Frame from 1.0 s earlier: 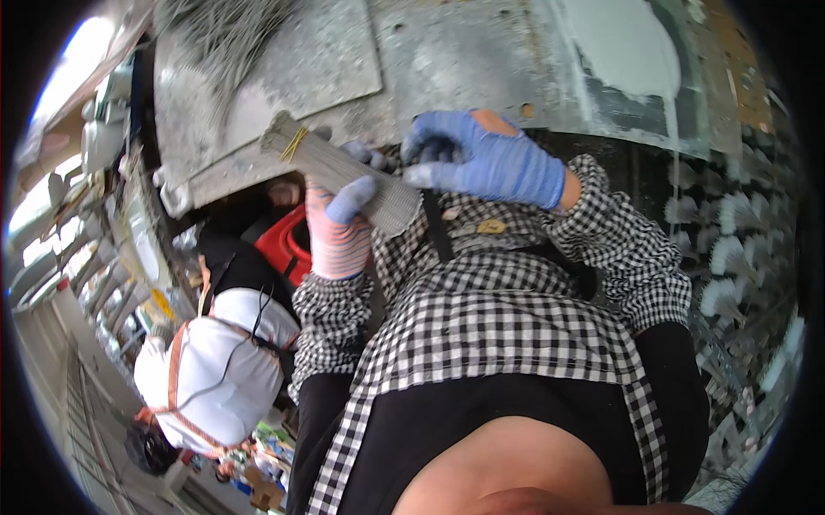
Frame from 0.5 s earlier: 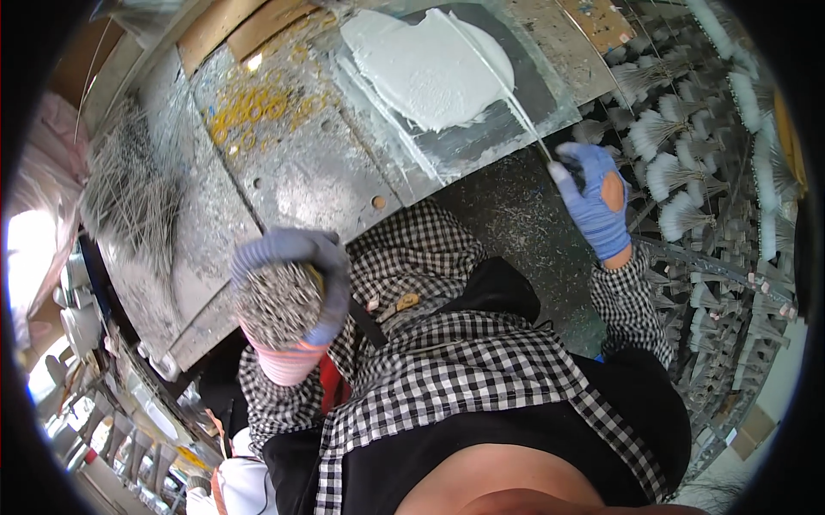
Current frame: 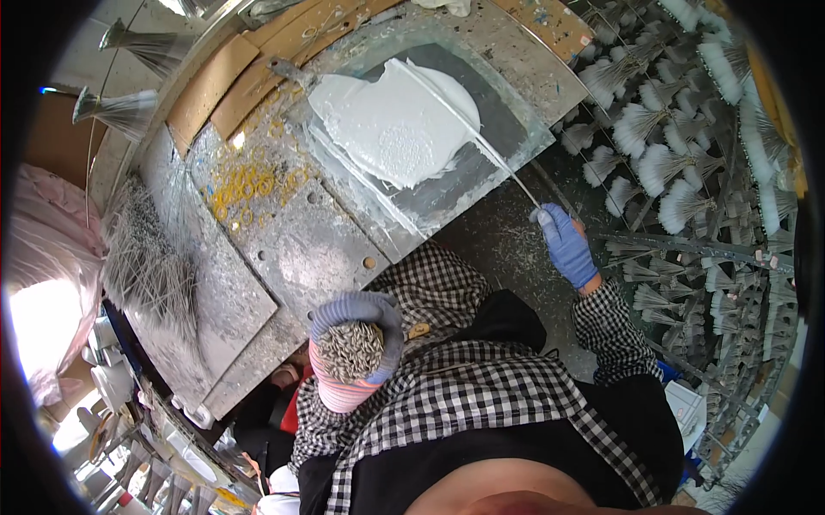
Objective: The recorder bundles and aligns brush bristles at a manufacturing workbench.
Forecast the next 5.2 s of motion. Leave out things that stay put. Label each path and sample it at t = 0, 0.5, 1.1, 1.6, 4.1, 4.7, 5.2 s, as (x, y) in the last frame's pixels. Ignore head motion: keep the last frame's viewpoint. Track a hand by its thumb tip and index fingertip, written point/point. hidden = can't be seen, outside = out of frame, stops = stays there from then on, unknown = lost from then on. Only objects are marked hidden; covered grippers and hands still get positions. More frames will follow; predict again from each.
banded bundle of gray bristles: (351, 350) (331, 360) (314, 364) (313, 367) hidden hidden hidden
long thin paste-coated spreading stick: (480, 138) (495, 134) (453, 159) (449, 165) hidden hidden hidden
left hand: (402, 338)/(372, 315) (385, 338)/(353, 323) (375, 342)/(331, 321) (373, 341)/(329, 325) unknown
right hand: (544, 214)/(540, 218) (556, 222)/(552, 221) (531, 252)/(529, 250) (528, 256)/(525, 254) (421, 137)/(423, 108) (446, 139)/(444, 106) (463, 141)/(459, 109)

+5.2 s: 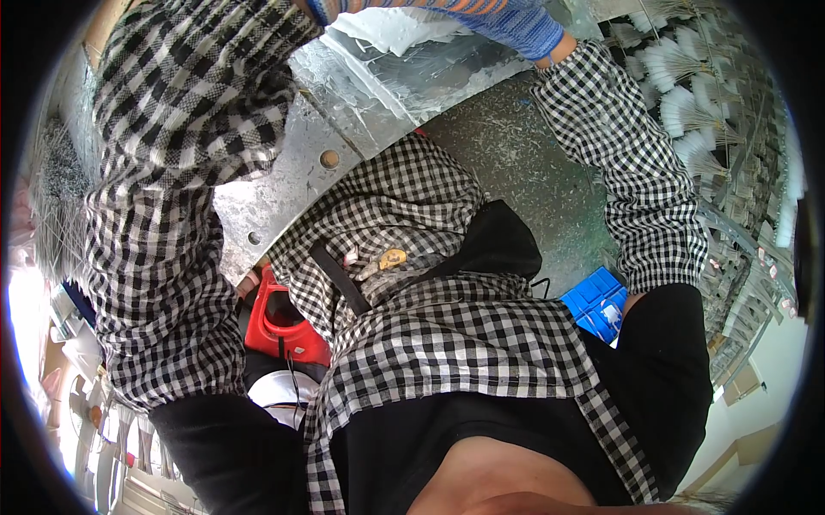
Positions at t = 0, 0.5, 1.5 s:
right hand: (466, 17)/outside (477, 24)/outside outside

